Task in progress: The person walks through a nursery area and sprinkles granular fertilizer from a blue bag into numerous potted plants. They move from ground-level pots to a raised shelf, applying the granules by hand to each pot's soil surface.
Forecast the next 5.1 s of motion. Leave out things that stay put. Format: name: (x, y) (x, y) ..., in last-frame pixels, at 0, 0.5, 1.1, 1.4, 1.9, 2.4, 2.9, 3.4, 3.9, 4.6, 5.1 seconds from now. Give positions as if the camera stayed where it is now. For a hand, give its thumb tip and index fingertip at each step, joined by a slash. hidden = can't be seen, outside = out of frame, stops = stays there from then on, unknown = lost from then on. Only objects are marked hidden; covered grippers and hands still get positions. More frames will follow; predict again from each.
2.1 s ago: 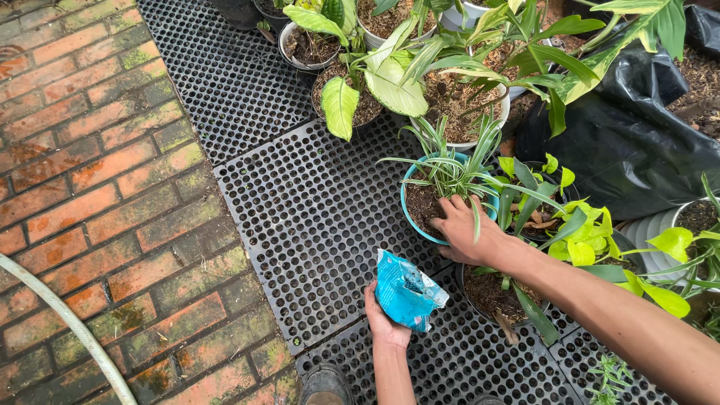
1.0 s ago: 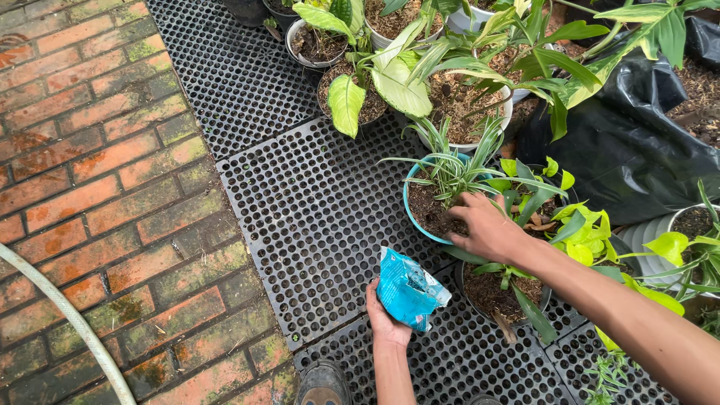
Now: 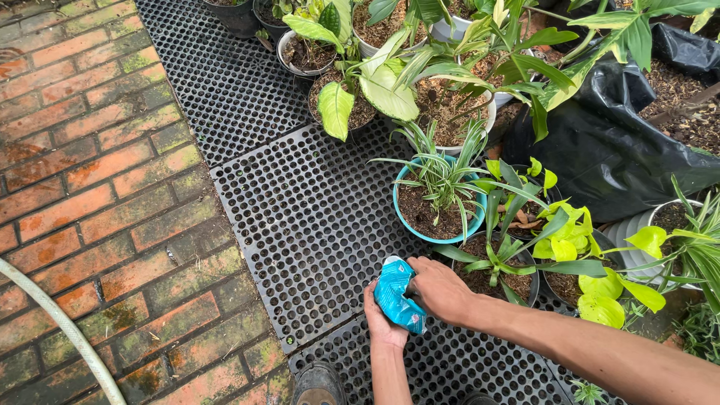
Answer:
blue fertilizer bag: (397, 296) (401, 291) (398, 293) (399, 291) (399, 290) (397, 290) (396, 292) (399, 292) (428, 306) hidden hidden
left hand: (371, 283)/(389, 276) (366, 283)/(383, 275) (364, 283)/(384, 273) (363, 282)/(383, 271) (363, 281)/(382, 272) (362, 281)/(379, 273) (360, 283)/(378, 274) (362, 280)/(383, 270) (348, 277)/(391, 252) unknown
right hand: (417, 301)/(411, 294) (419, 265)/(419, 261) (436, 222)/(435, 210) (434, 225)/(431, 213) (439, 233)/(435, 218) (439, 234)/(427, 219) (428, 229)/(425, 218) (430, 231)/(426, 222) (480, 208)/(463, 175) unknown

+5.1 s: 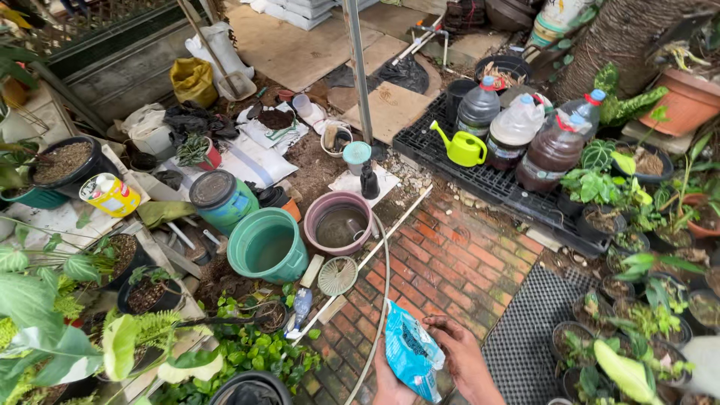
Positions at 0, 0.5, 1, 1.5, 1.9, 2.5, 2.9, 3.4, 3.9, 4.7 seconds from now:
blue fertilizer bag: (412, 352) (437, 240) (479, 156) (489, 148) (496, 180) (505, 191) stops
left hand: (383, 341)/(408, 328) (417, 226)/(442, 223) (468, 144)/(485, 147) (491, 136)/(502, 143) (500, 173)/(506, 177) (503, 184)/(511, 187) stops
right hand: (434, 332)/(428, 325) (457, 215)/(453, 211) (497, 135)/(495, 135) (513, 131)/(511, 131) (516, 165)/(515, 166) (520, 186)/(527, 181) (527, 193)/(529, 191) (522, 187)/(533, 184) (509, 181)/(511, 180) (506, 182)/(510, 180)

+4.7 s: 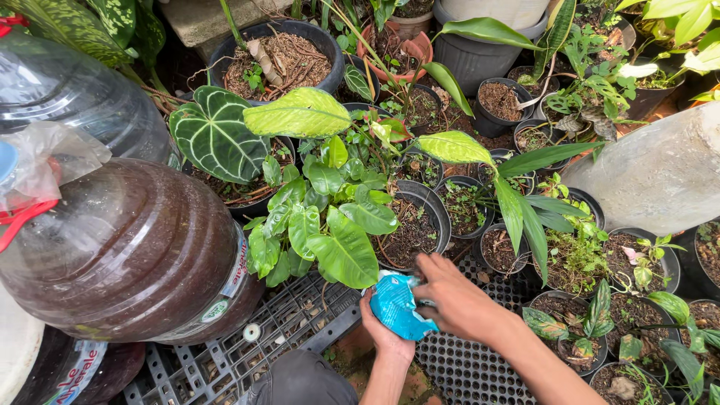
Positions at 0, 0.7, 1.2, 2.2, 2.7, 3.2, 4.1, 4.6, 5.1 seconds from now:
blue fertilizer bag: (399, 307) (411, 312) (410, 316) (421, 317) (450, 327) (471, 326) (463, 375) (468, 381) (475, 390)
left hand: (364, 293)/(387, 280) (368, 296)/(389, 285) (364, 299)/(384, 288) (380, 297)/(403, 287) (411, 307)/(434, 293) (438, 304)/(462, 298) (437, 345)/(458, 346) (442, 348)/(461, 350) (448, 353)/(464, 356)
right hand: (424, 318)/(413, 297) (439, 258)/(441, 244) (430, 261)/(432, 248) (442, 266)/(434, 256) (537, 314)/(530, 307) (528, 369)/(520, 330) (520, 363)/(508, 326) (513, 367)/(503, 328) (505, 364)/(502, 332)

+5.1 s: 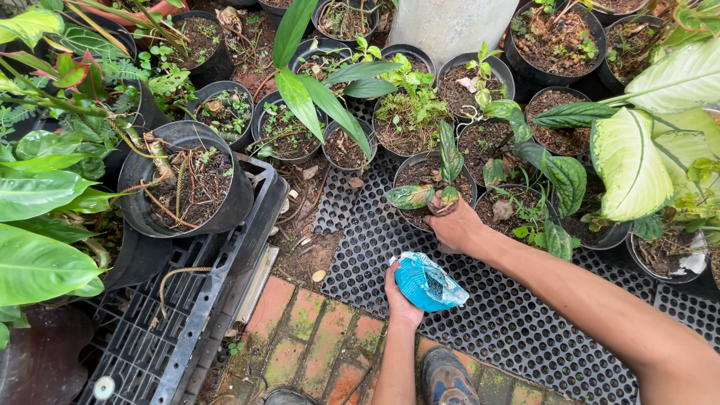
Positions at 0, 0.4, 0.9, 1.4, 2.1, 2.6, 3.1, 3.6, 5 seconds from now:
blue fertilizer bag: (429, 282) (429, 284) (428, 283) (418, 282) (416, 281) (426, 282) (429, 285) (430, 286) (456, 275)
left hand: (394, 262)/(411, 257) (395, 263)/(411, 259) (391, 264)/(410, 259) (391, 267)/(409, 260) (390, 266)/(410, 260) (391, 266)/(411, 259) (393, 267)/(412, 261) (394, 266)/(414, 261) (419, 260)/(435, 260)
right hand: (445, 249)/(434, 221) (444, 246)/(430, 218) (452, 261)/(450, 252) (440, 296)/(441, 286) (435, 294)/(438, 284) (436, 241)/(436, 238) (432, 223)/(434, 221) (438, 222)/(427, 214) (508, 259)/(493, 233)

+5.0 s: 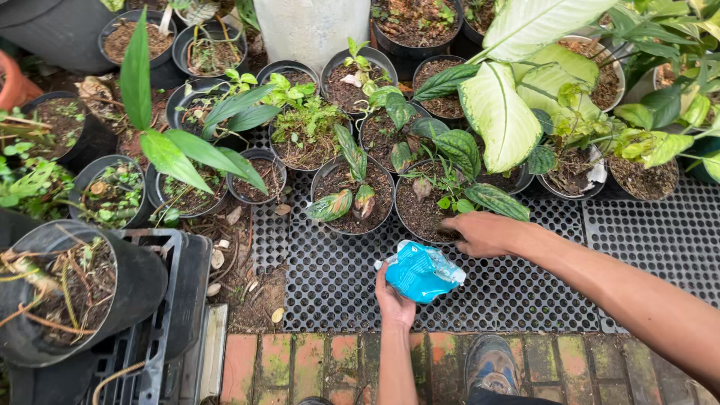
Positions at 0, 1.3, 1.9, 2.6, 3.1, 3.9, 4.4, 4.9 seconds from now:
blue fertilizer bag: (421, 272) (426, 281) (427, 281) (407, 278) (378, 285) (391, 277) (390, 270) (379, 278)
left hand: (382, 267)/(399, 261) (389, 269)/(407, 261) (389, 269)/(406, 262) (372, 275)/(390, 259) (352, 284)/(369, 264) (354, 269)/(367, 260) (354, 263)/(371, 253) (336, 270)/(357, 253)
right hand: (461, 249)/(444, 225) (442, 247)/(432, 237) (442, 233)/(442, 230) (425, 276)/(416, 269) (397, 283)/(399, 277) (430, 234)/(430, 228) (434, 244)/(422, 229) (430, 246)/(421, 237)

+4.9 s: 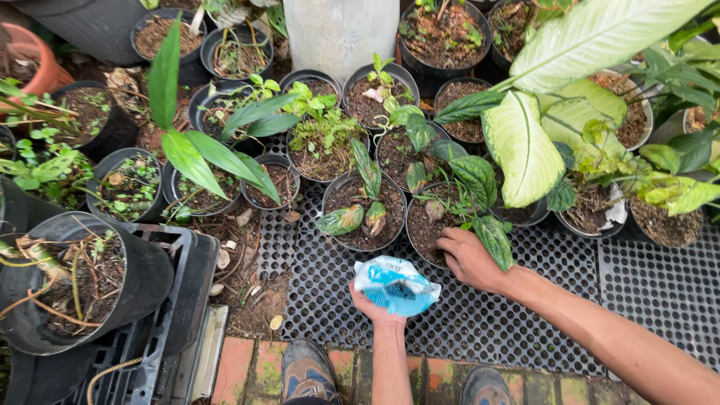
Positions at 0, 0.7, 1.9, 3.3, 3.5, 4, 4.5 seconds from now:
blue fertilizer bag: (395, 287) (364, 251) (343, 237) (351, 235) (353, 233) (338, 236) (338, 236)
left hand: (352, 279)/(372, 262) (314, 246)/(342, 218) (301, 225)/(325, 211) (306, 223)/(331, 210) (307, 223)/(331, 212) (304, 225)/(329, 213) (303, 227)/(329, 213)
right hand: (447, 256)/(438, 246) (420, 212)/(410, 198) (404, 174)/(389, 164) (375, 187)/(377, 185) (358, 223)/(355, 218) (352, 241)/(348, 236) (348, 240)/(346, 229)

